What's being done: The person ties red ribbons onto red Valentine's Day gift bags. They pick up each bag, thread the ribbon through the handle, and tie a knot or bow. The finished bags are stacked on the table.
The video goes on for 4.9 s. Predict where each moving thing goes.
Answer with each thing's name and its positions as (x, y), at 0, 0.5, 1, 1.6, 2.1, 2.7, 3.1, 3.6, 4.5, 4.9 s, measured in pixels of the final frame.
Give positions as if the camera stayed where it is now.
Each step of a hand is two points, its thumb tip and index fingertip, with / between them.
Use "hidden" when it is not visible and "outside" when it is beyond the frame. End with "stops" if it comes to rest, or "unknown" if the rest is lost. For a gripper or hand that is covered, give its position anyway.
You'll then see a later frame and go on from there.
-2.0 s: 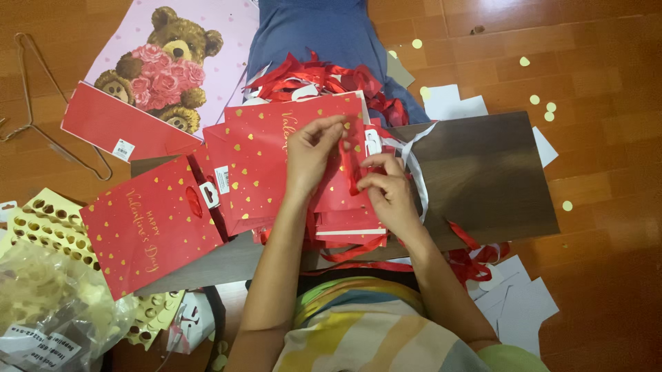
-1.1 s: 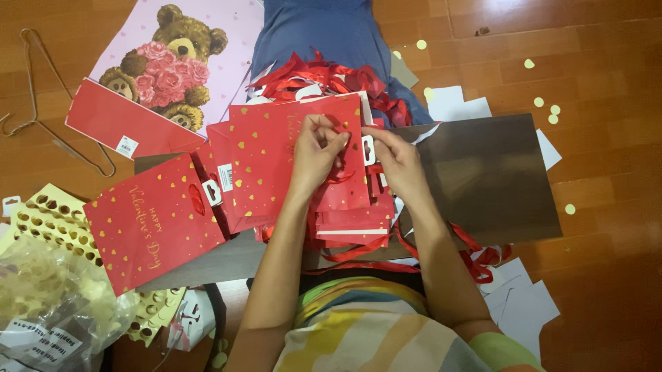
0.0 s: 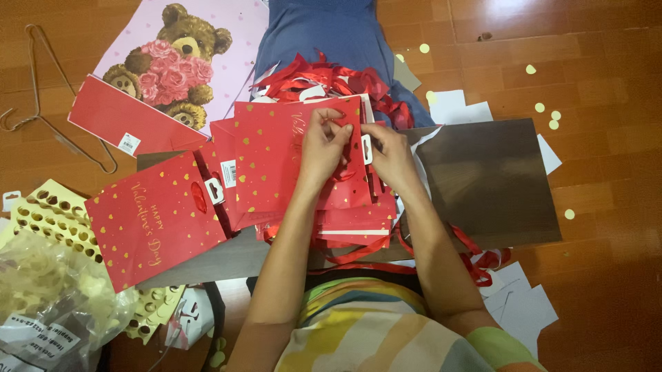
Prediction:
red Valentine's gift bag: (301, 154) (301, 154) (302, 155) (305, 156) (302, 155) (303, 153) (299, 153) (301, 147) (216, 152) (115, 247)
red satin ribbon: (344, 165) (347, 160) (348, 156) (357, 154) (357, 154) (361, 155) (380, 134) (329, 142) (206, 161) (162, 202)
left hand: (350, 127)/(339, 118) (351, 126)/(340, 112) (327, 120)/(338, 122) (349, 146)/(339, 119) (349, 145)/(348, 128) (369, 183)/(362, 142) (365, 175)/(350, 143) (352, 173)/(350, 132) (160, 222)/(143, 200) (172, 234)/(140, 203)
right hand: (361, 142)/(359, 126) (363, 142)/(362, 130) (376, 130)/(375, 127) (397, 122)/(394, 122) (406, 122)/(400, 121) (409, 123)/(405, 121) (417, 127)/(415, 127) (370, 184)/(370, 182) (398, 180)/(391, 163) (317, 197)/(303, 191)

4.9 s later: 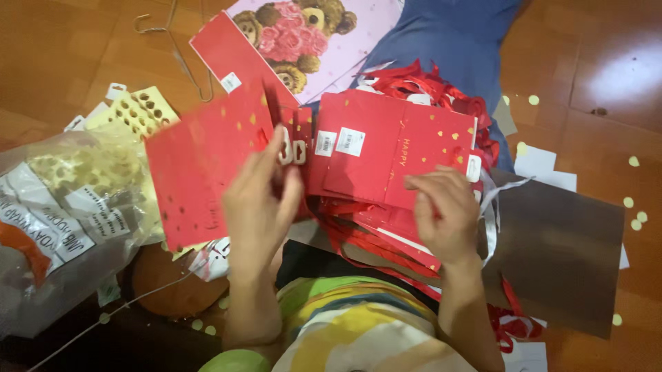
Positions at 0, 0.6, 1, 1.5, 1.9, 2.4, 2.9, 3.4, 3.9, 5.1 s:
red Valentine's gift bag: (215, 165) (235, 188) stops
red Valentine's gift bag: (398, 151) (398, 151) (398, 151) (398, 151) (398, 151) (402, 153) (399, 153) (395, 153) (391, 153) (236, 164)
red satin ribbon: (265, 143) (275, 160) (275, 160) (275, 160) (275, 160) (275, 160) (275, 160) (275, 160) (275, 160) hidden
red satin ribbon: hidden (373, 219) (412, 200) (458, 202) (465, 229) (466, 228) (470, 229) (458, 235) (444, 245) (444, 245)
left hand: (290, 172)/(280, 133) (349, 213)/(344, 203) (397, 201)/(391, 197) (446, 211)/(437, 206) (459, 169)/(460, 152) (469, 191)/(459, 140) (427, 172)/(434, 133) (421, 174)/(435, 137) (432, 178)/(443, 160) (324, 183)/(316, 149)
right hand: (421, 192)/(411, 181) (415, 185)/(406, 175) (422, 198)/(416, 184) (478, 193)/(473, 186) (502, 176)/(498, 166) (502, 174)/(501, 173) (492, 178)/(496, 164) (485, 181)/(481, 166) (450, 175)/(454, 166) (461, 183)/(440, 174)

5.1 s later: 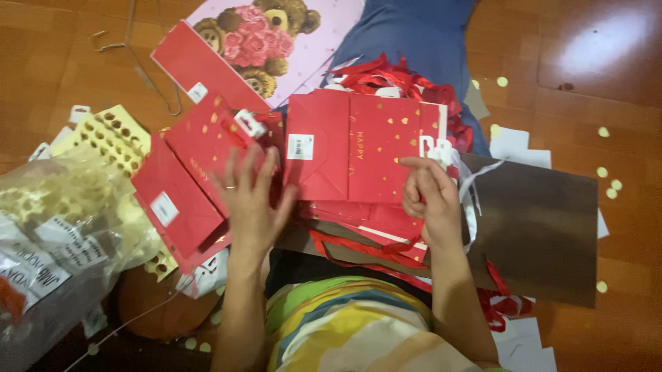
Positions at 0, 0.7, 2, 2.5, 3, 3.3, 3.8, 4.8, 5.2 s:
red Valentine's gift bag: (354, 148) (371, 139) (383, 137) (383, 138) (378, 140) (381, 138) (384, 138) (373, 136) (375, 135)
red satin ribbon: (416, 233) (416, 233) (411, 214) (411, 215) (411, 213) (412, 213) (394, 149) (393, 128) (392, 128)
left hand: (290, 187)/(274, 153) (428, 173)/(413, 122) (389, 152)/(388, 130) (388, 155)/(388, 133) (394, 166)/(394, 155) (391, 159)/(391, 157) (356, 133)/(358, 131) (372, 90)/(371, 85) (367, 89)/(366, 82)
right hand: (423, 169)/(403, 163) (439, 154)/(429, 149) (398, 155)/(397, 151) (398, 164)/(399, 159) (401, 167)/(406, 158) (408, 158)/(411, 147) (413, 161)/(412, 135) (414, 163)/(404, 152) (413, 162)/(404, 153)

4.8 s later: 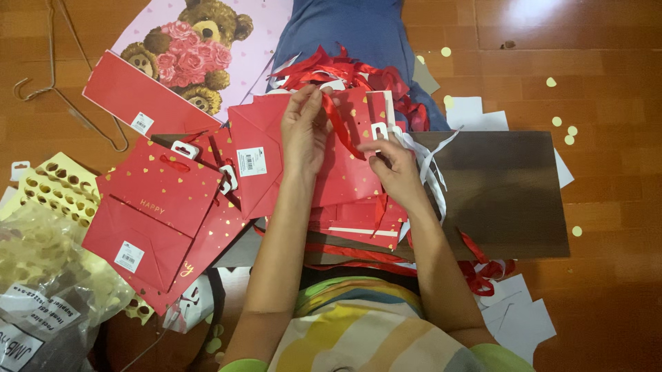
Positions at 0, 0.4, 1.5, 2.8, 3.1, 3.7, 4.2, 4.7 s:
red satin ribbon: (341, 129) (340, 130) (344, 168) (341, 147) (352, 146) (361, 148) (359, 151) (356, 151)
left hand: (315, 94)/(314, 89) (309, 93)/(308, 87) (349, 123)/(346, 115) (335, 115)/(340, 119) (343, 127)/(345, 117) (354, 142)/(352, 120) (359, 143)/(355, 124) (353, 146)/(349, 120)
right hand: (372, 159)/(361, 151) (371, 159)/(360, 151) (364, 158)/(365, 128) (375, 116)/(373, 117) (392, 112)/(386, 110) (392, 114)/(393, 106) (380, 172)/(384, 166) (377, 186)/(376, 170)

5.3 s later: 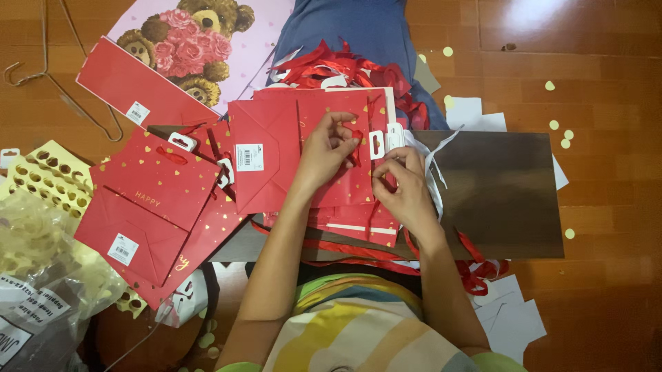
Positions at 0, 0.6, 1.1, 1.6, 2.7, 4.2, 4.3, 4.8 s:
red Valentine's gift bag: (301, 153) (303, 152) (300, 152) (301, 151) (295, 155) (147, 166) (76, 184) (167, 207)
red satin ribbon: (357, 149) (362, 147) (357, 148) (357, 148) (364, 182) (163, 220) (137, 226) (200, 171)
left hand: (356, 141)/(353, 118) (353, 140)/(349, 112) (349, 147)/(353, 118) (348, 145)/(353, 120) (355, 187)/(348, 138) (162, 248)/(115, 239) (152, 242)/(111, 234) (342, 175)/(328, 138)
right hand: (376, 182)/(379, 176) (378, 188)/(380, 181) (378, 189)/(381, 184) (378, 193)/(385, 190) (366, 141)/(358, 107) (358, 175)/(347, 164) (363, 158)/(355, 148) (293, 255)/(285, 239)

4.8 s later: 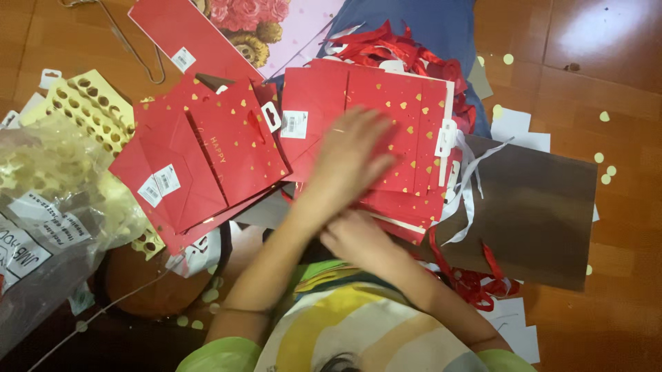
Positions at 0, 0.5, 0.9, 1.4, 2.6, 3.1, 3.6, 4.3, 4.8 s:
red Valentine's gift bag: (352, 128) (352, 128) (352, 128) (352, 128) (352, 128) (362, 134) stops
red satin ribbon: (348, 243) (338, 246) (423, 170) (406, 173) (450, 183) (439, 188) (379, 189) (381, 189) (394, 173)
left hand: (391, 161)/(384, 121) (414, 173)/(404, 123) (413, 173)/(403, 131) (405, 144)/(399, 132) (422, 159)/(403, 118) (405, 154)/(410, 122) (382, 142)/(394, 103) (385, 142)/(396, 108) (389, 157)/(404, 122)
right hand: (321, 232)/(316, 215) (342, 253)/(332, 238) (419, 148)/(431, 139) (412, 166)/(416, 163) (493, 129)/(472, 126) (454, 126)/(451, 127) (403, 145)/(405, 137) (405, 163)/(404, 157) (407, 165)/(410, 158)

